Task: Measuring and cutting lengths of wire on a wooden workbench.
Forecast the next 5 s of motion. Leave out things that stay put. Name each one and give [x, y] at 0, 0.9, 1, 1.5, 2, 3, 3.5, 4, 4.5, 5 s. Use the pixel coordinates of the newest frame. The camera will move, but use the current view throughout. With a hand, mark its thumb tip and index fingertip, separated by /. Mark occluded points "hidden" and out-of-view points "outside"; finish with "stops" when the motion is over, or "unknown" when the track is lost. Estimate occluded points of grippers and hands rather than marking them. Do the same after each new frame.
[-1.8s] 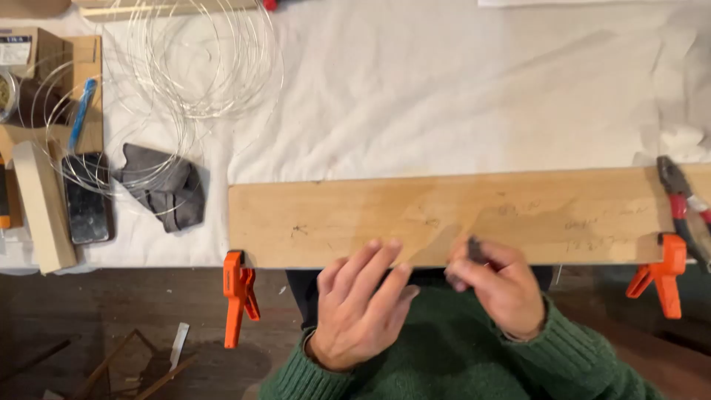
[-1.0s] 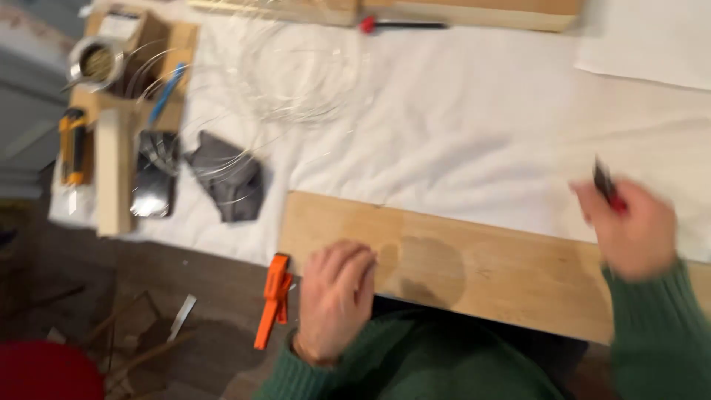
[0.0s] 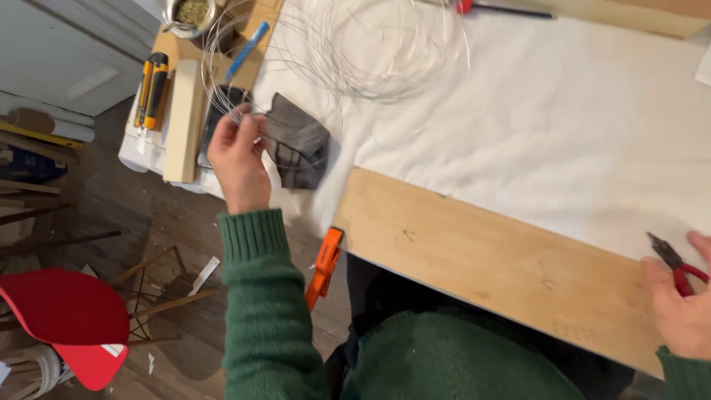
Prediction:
large coil of silver wire: [383, 42] [367, 46] [363, 46] [351, 49] [342, 58] [389, 87] [396, 100] [406, 109] [406, 110] [339, 86]
smaller coil of silver wire: [272, 83] [261, 104] [261, 105] [269, 111] [284, 110] stops
left hand: [245, 115]/[249, 107] [235, 155]/[234, 147] [236, 156]/[236, 148] [253, 164]/[250, 153] [283, 178]/[239, 149] [348, 148]/[338, 140] [383, 199]/[390, 146] [394, 182]/[391, 173] [398, 178]/[396, 165] [347, 129]/[354, 126]
right hand: [648, 262]/[689, 238] [435, 30]/[435, 20] [423, 33]/[432, 26] [412, 48]/[422, 44] [414, 99]/[418, 92] [449, 83]/[441, 83] [448, 123]/[441, 115] [486, 184]/[479, 178] [490, 177]/[481, 173] [478, 133]/[470, 128]

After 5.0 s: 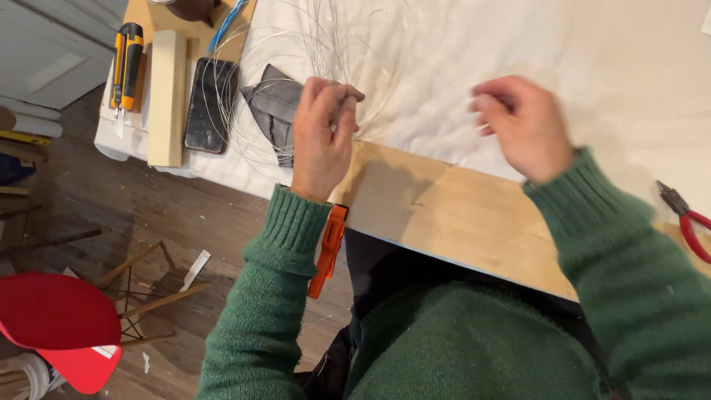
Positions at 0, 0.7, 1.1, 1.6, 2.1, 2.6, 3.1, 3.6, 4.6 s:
large coil of silver wire: [339, 56] [317, 59] [357, 42] [436, 57] [401, 57] [380, 78] [407, 99] [400, 82] [375, 79]
left hand: [351, 101]/[358, 97] [381, 119]/[360, 121] [415, 88]/[385, 31] [526, 281]/[531, 258] [453, 237]/[469, 237] [397, 206]/[401, 202] [397, 217]/[398, 215] [387, 219]/[391, 216] [380, 242]/[378, 245]
right hand: [484, 100]/[475, 96] [432, 104]/[436, 113] [516, 251]/[513, 247] [570, 273]/[570, 271] [555, 290]/[547, 273] [564, 265]/[569, 259] [563, 273]/[562, 261] [570, 267]/[562, 278] [563, 274]/[566, 271]

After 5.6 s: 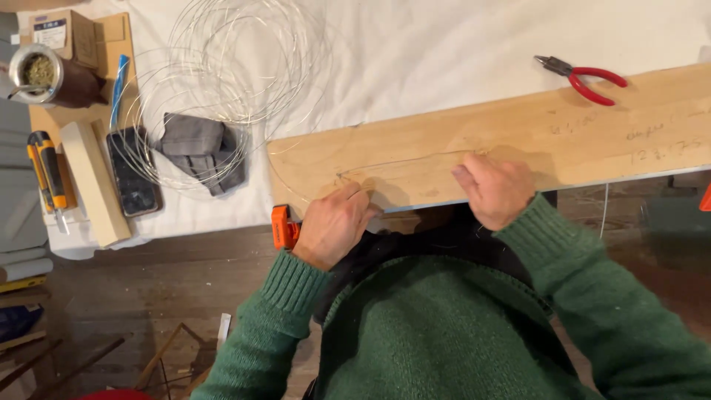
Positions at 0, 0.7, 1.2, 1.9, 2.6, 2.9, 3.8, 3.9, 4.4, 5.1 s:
small red-handled pliers: [573, 73] [573, 73] [615, 46] [347, 208] [333, 204] [325, 209] [301, 256] [313, 238] outside [546, 29]
large coil of silver wire: [244, 61] [232, 51] [225, 67] [212, 83] [204, 94] [217, 94] [211, 69] [209, 66] [213, 63] [225, 72]
bent length of cut wire: hidden hidden hidden hidden [370, 146] hidden hidden hidden outside [473, 32]
left hand: [377, 212]/[361, 213] [370, 213]/[358, 214] [334, 213]/[331, 219] [325, 218]/[322, 218] [321, 222]/[317, 221] [321, 223]/[319, 216] [331, 232]/[329, 219] [329, 229]/[328, 215] [329, 223]/[325, 214] [345, 222]/[349, 207]
right hand: [451, 172]/[466, 174] [458, 176]/[471, 180] [607, 57]/[619, 67] [354, 219]/[360, 221] [347, 211]/[353, 208] [347, 216]/[339, 205] [334, 228]/[325, 233] [341, 214]/[336, 215] outside [411, 184]/[396, 156]

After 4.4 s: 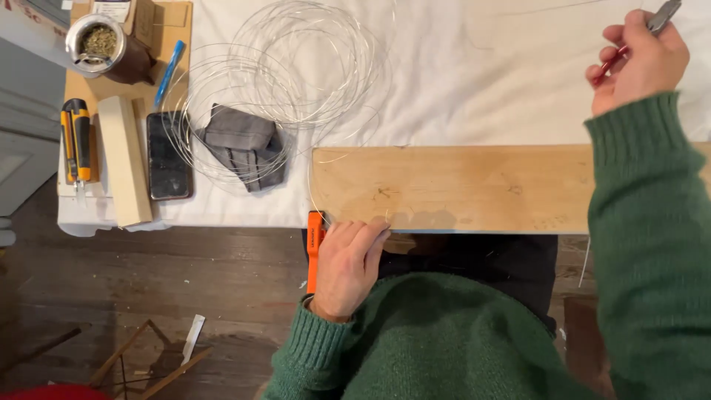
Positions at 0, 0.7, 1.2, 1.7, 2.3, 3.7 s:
small red-handled pliers: [642, 36] [655, 93] stops
large coil of silver wire: [311, 64] [314, 74] [321, 77] [330, 72] [326, 76] [328, 83]
bent length of cut wire: [544, 11] [612, 121] stops
left hand: [385, 234]/[384, 224] [397, 236]/[405, 222] [358, 229]/[360, 226] [377, 164]/[371, 150] [302, 186]/[305, 186] [362, 203]/[361, 203]
right hand: [630, 22]/[627, 26] [464, 209]/[460, 181] [435, 242]/[437, 235] [394, 259]/[395, 246] [499, 180]/[497, 170] [521, 205]/[533, 206]

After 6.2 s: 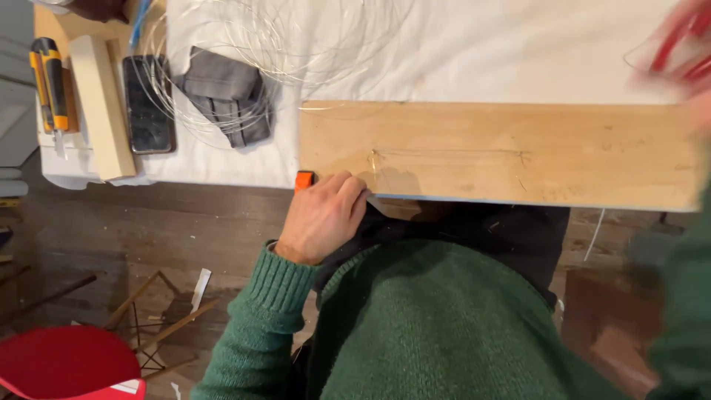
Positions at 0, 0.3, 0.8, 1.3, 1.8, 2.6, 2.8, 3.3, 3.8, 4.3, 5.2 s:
small red-handled pliers: [678, 50] [405, 228] [381, 202] [377, 194] [419, 232] [546, 170] [505, 164] [475, 183] [445, 200] [442, 183] [461, 73]
large coil of silver wire: [311, 28] [311, 32] [299, 44] [297, 42] [291, 32] [324, 22] [336, 13] [332, 11] [320, 22] [323, 3] [317, 2]
bent length of cut wire: hidden hidden hidden hidden [435, 147] [452, 158] [443, 157] [458, 111] [483, 36] outside outside
left hand: [368, 195]/[360, 193] [361, 191]/[354, 191] [355, 198]/[350, 194] [354, 200]/[348, 196] [335, 191]/[352, 178] [345, 160]/[340, 161] [407, 165]/[407, 158] [396, 179]/[410, 163] [409, 208]/[415, 193] [313, 177]/[322, 165] [376, 253]/[383, 232]
right hand: [631, 32]/[604, 45] [398, 233]/[393, 245] [379, 207]/[386, 220] [379, 201]/[382, 213] [415, 241]/[423, 240] [528, 157]/[542, 164] [485, 148]/[504, 153] [655, 95]/[667, 88] [438, 214]/[436, 194] [418, 192]/[428, 181] [434, 94]/[446, 92]

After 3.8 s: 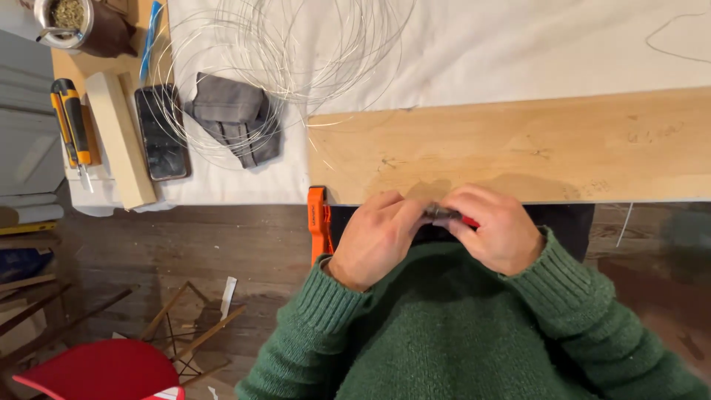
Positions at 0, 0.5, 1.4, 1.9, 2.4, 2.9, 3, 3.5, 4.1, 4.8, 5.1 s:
small red-handled pliers: [453, 216] [450, 200] [467, 87] [450, 152] [464, 134] outside [435, 5] outside [503, 149] [607, 91] [606, 133]
large coil of silver wire: [317, 42] [318, 24] [312, 23] [314, 35] [325, 29] [316, 19] [309, 20] [317, 24] [326, 37] [338, 33] [340, 46]
bent length of cut wire: [477, 66] outside stops
left hand: [417, 222]/[423, 207] [319, 196]/[328, 184] [385, 271]/[391, 250] [419, 283]/[426, 264] [346, 211]/[353, 196] [345, 187]/[350, 164] [359, 152]/[352, 118] [269, 145]/[282, 134] [434, 178]/[434, 158] [357, 158]/[376, 149] [349, 140]/[356, 132]
right hand: [448, 225]/[444, 206] [426, 205]/[436, 193] [437, 104]/[450, 100] [428, 175]/[443, 166] [437, 154]/[451, 148] [396, 2]/[414, 1] [393, 18]/[412, 13] outside/[596, 6] [471, 150]/[470, 136] [540, 100]/[570, 62] [560, 138]/[561, 125]

